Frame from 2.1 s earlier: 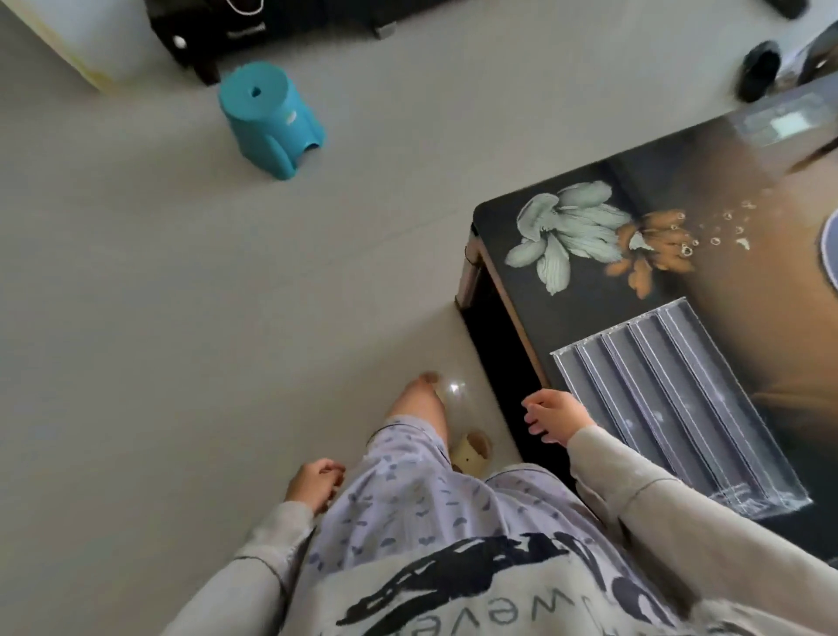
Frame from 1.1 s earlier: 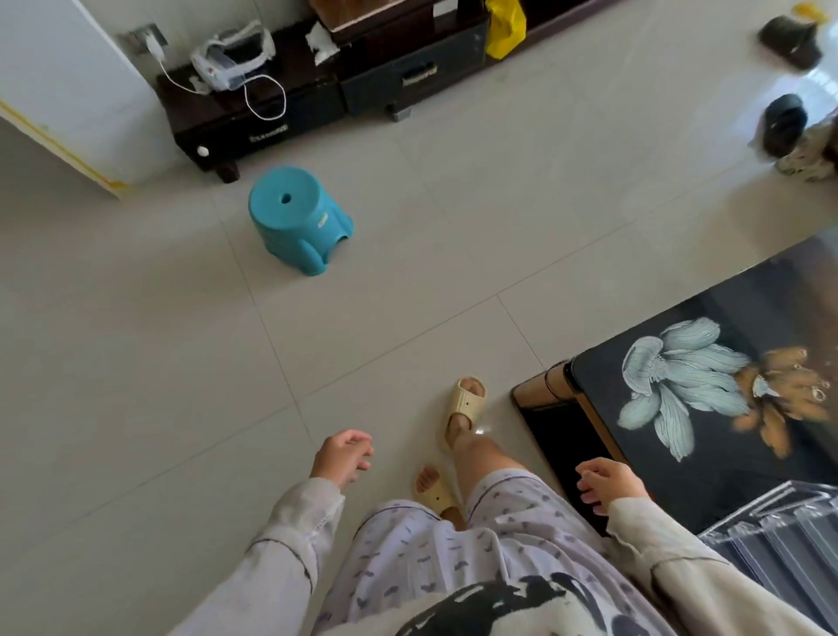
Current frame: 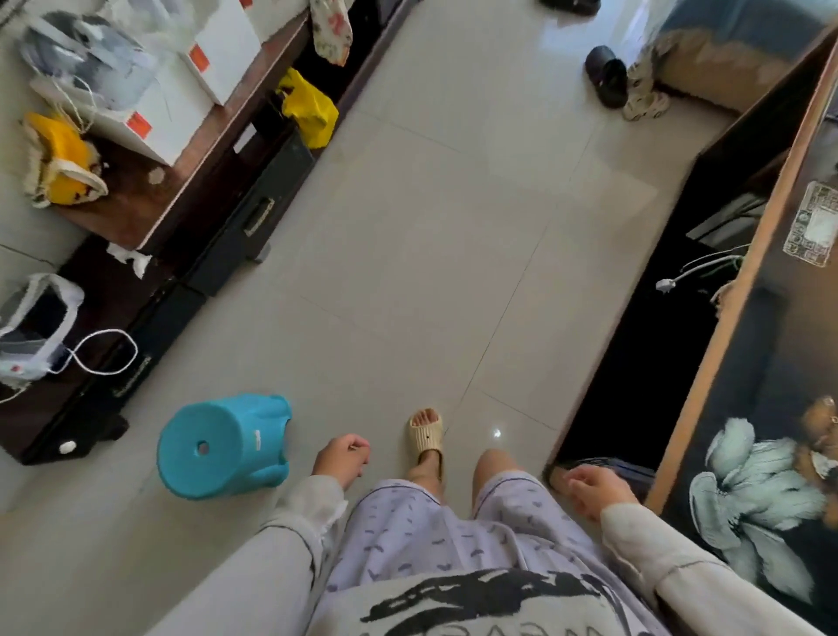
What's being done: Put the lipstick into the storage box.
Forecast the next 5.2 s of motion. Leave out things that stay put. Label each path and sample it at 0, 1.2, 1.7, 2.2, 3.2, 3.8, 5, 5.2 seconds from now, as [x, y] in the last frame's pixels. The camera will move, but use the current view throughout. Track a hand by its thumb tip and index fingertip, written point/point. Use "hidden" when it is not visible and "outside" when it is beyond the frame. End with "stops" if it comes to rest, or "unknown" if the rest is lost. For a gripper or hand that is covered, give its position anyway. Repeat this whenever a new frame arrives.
square silver-capped lip gloss tube: hidden outside outside outside outside outside [699, 182] [662, 184]
left hand: [359, 453]/[370, 453] [517, 191]/[521, 199] [635, 76]/[635, 92] [687, 71]/[704, 66] outside outside outside/[836, 79] outside
right hand: [574, 485]/[563, 484] [698, 261]/[681, 265] [709, 243]/[696, 245] [791, 202]/[797, 182] outside outside [716, 175]/[706, 167] [676, 174]/[672, 167]

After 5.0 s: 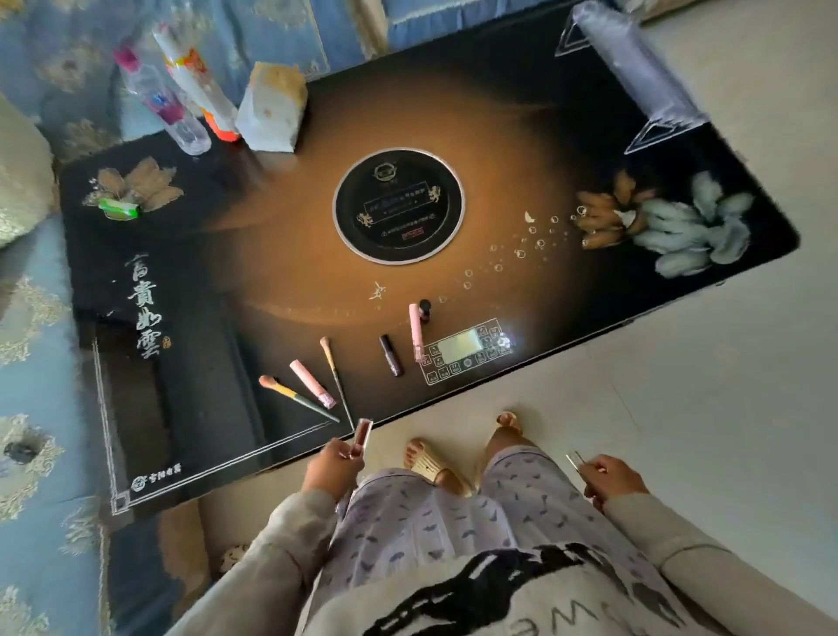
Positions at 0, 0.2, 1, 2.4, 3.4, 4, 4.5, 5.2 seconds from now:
red lip gloss tube: [359, 441] [431, 402] [660, 375] [830, 257] [803, 78] [819, 64] [750, 62] [750, 56]
square silver-capped lip gloss tube: [580, 468] [623, 497] [818, 511] outside outside outside outside outside
left hand: [360, 460]/[356, 460] [426, 419]/[428, 415] [644, 379]/[659, 374] outside/[827, 253] [801, 90]/[821, 72] [830, 73]/outside [761, 64]/[772, 57] [759, 61]/[775, 40]
right hand: [574, 463]/[581, 478] [620, 496]/[623, 507] [836, 510]/[833, 517] outside outside outside outside outside

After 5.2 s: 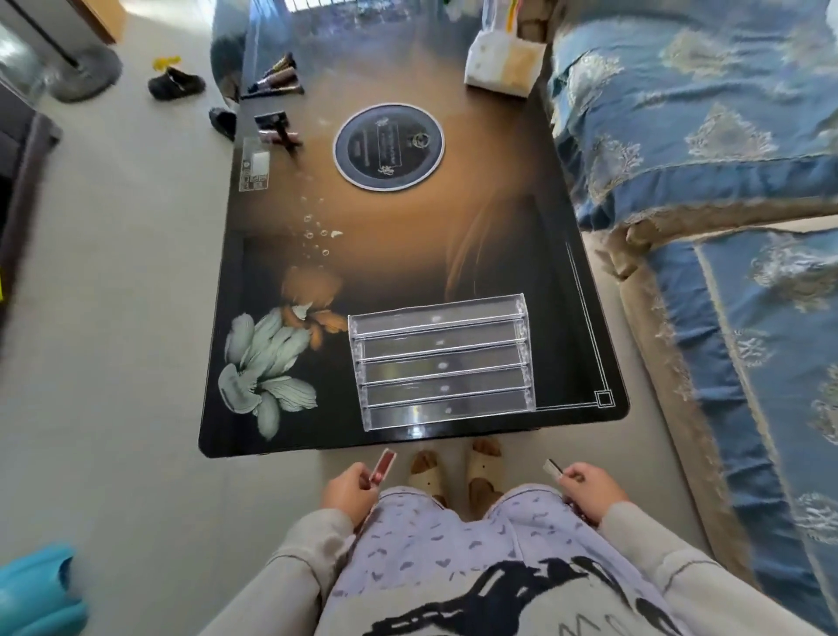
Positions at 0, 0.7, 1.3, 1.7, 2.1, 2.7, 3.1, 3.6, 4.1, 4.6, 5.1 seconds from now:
red lip gloss tube: [380, 471] [398, 302] [394, 293] [394, 300] stops
square silver-capped lip gloss tube: [557, 472] [494, 264] [482, 283] [484, 289] stops
left hand: [374, 485]/[371, 487] [398, 317]/[395, 313] [398, 308]/[397, 296] [395, 314]/[402, 305] [393, 316]/[402, 308] [391, 321]/[397, 308] [384, 326]/[386, 310] [372, 429]/[384, 429] [336, 518]/[344, 515] outside outside
right hand: [557, 479]/[561, 488] [483, 261]/[486, 253] [474, 282]/[471, 275] [480, 299]/[473, 294] [481, 304]/[474, 298] [479, 306]/[477, 299] [479, 308]/[477, 294] [524, 403]/[518, 400] [544, 471]/[546, 470] [497, 451]/[499, 456] [413, 511]/[414, 529]

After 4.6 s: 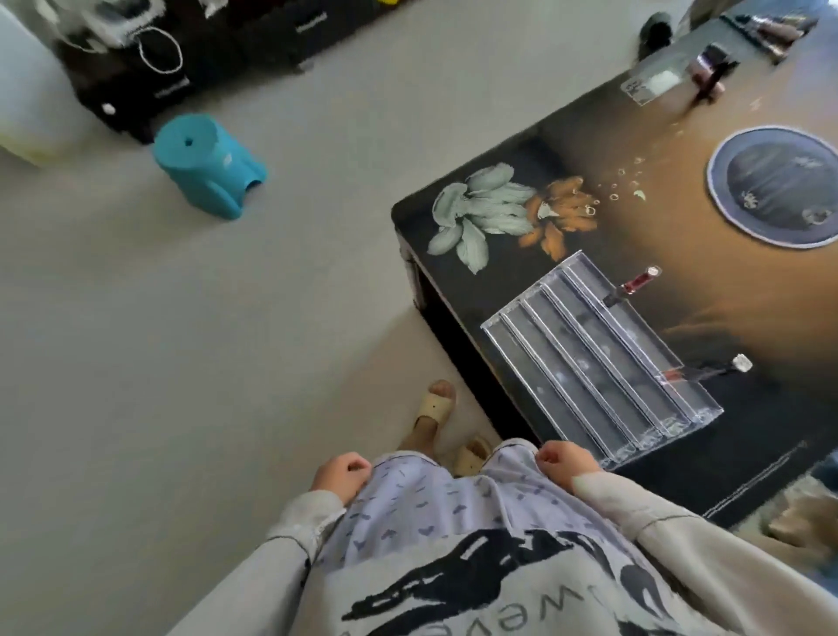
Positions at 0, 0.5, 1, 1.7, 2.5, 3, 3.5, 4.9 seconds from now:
left hand: [363, 472]/[373, 480] [292, 543]/[303, 543] [168, 392]/[169, 389] [191, 268]/[193, 259] [270, 36]/[270, 25] [338, 2]/outside outside outside
right hand: [543, 457]/[535, 462] [451, 402]/[440, 410] [389, 361]/[382, 364] [355, 203]/[351, 202] [373, 124]/[372, 133] [431, 83]/[429, 92] [526, 10]/[523, 6] [671, 9]/outside

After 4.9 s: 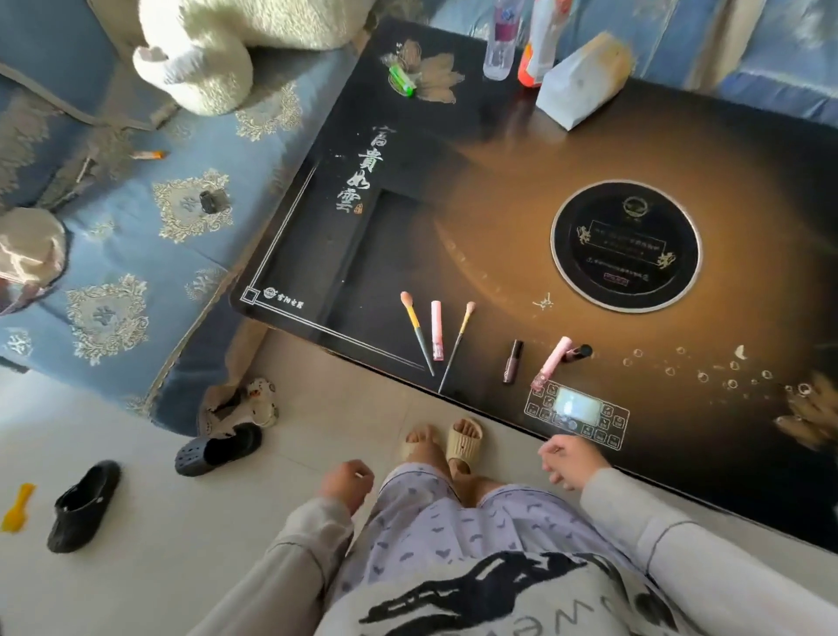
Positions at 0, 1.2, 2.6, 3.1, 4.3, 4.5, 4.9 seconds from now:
pink lipstick tube: [437, 330] [441, 317] [543, 462] [666, 584] outside outside outside
pink lipstick tube: [551, 363] [554, 362] outside outside outside outside outside
left hand: [362, 483]/[374, 486] [434, 319]/[431, 324] [533, 465]/[529, 472] [687, 606]/[640, 578] outside outside outside
right hand: [549, 455]/[542, 461] [542, 361]/[547, 372] outside outside outside outside outside

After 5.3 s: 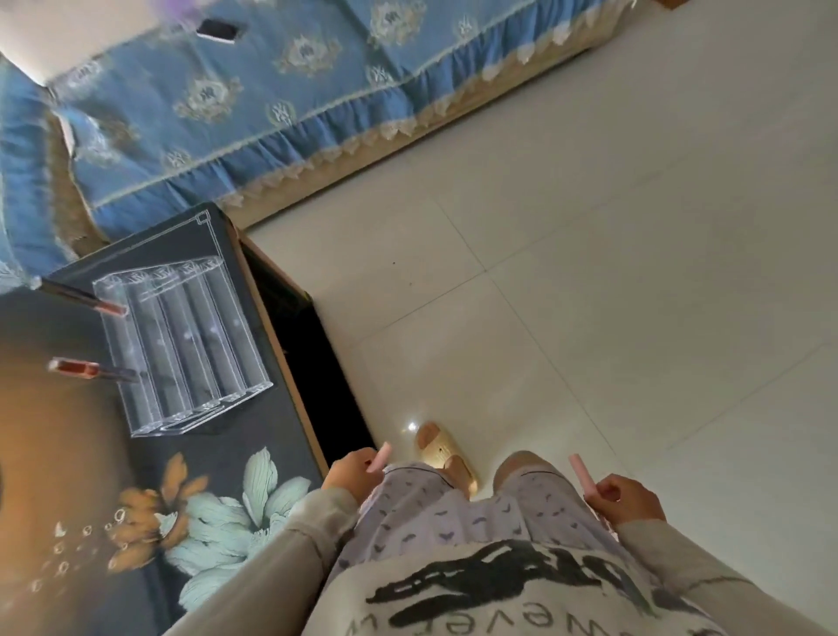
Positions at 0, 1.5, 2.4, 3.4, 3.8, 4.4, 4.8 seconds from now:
pink lipstick tube: [378, 460] [281, 353] [205, 348] [113, 373] [121, 363] [140, 366] [139, 365]
pink lipstick tube: [584, 477] [318, 221] [186, 246] [100, 279] [113, 283] [117, 288] [117, 290]
left hand: [380, 460]/[379, 475] [285, 358]/[292, 352] [210, 348]/[209, 332] [105, 361]/[108, 374] [115, 356]/[113, 368] [135, 358]/[134, 364] [133, 358]/[136, 357]
right hand: [583, 498]/[592, 503] [329, 220]/[335, 220] [193, 241]/[200, 240] [103, 286]/[105, 288] [113, 289]/[113, 294] [119, 292]/[125, 298] [122, 294]/[126, 301]

